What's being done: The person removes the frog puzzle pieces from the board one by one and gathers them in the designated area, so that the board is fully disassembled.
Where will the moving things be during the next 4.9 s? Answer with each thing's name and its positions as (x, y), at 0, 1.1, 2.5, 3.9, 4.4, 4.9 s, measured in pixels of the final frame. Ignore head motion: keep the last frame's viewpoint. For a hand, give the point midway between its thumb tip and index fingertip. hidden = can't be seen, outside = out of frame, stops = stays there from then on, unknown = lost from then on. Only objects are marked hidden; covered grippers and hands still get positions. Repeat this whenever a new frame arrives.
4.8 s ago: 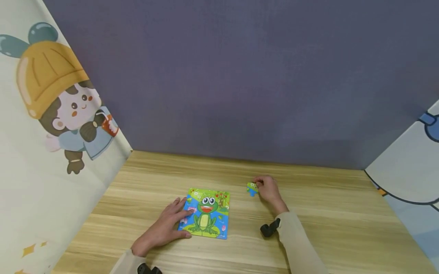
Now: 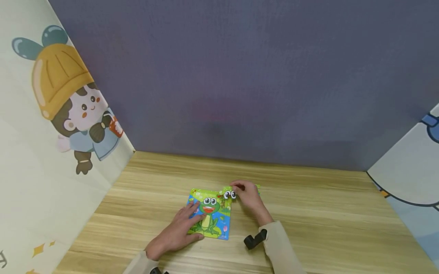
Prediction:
puzzle piece with frog eyes: (229, 193) (270, 179) (277, 179) (281, 180) stops
left hand: (206, 228) (215, 219) (216, 219) (220, 226) (220, 227) unknown
right hand: (233, 187) (274, 175) (281, 175) (219, 200) (217, 206) (223, 198)

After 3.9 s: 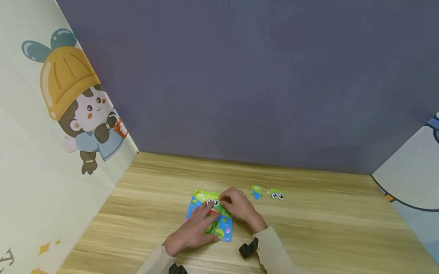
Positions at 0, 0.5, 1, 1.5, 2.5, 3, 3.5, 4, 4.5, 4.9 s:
green corner puzzle piece with red flowers: hidden (225, 203) (229, 195) (235, 191) (238, 188) (247, 184) (262, 195) (276, 200) (293, 195) (297, 194)
right hand: (221, 202) (219, 209) (225, 200) (230, 196) (237, 186) (249, 180) (268, 191) (283, 194) (297, 189) (301, 189)

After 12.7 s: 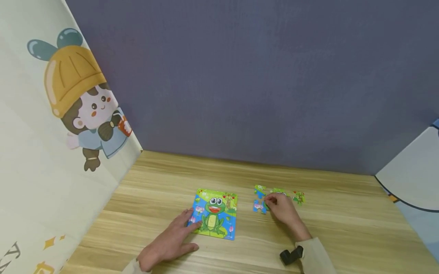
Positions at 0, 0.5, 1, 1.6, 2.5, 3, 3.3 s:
blue puzzle piece with pink lotus: (259, 206) (265, 196) stops
puzzle piece with red frog mouth: (215, 211) (215, 211) (215, 211) (217, 208) (223, 198) stops
right hand: (268, 203) (263, 198) (228, 206) (217, 208) (225, 200) (226, 192) (227, 191)

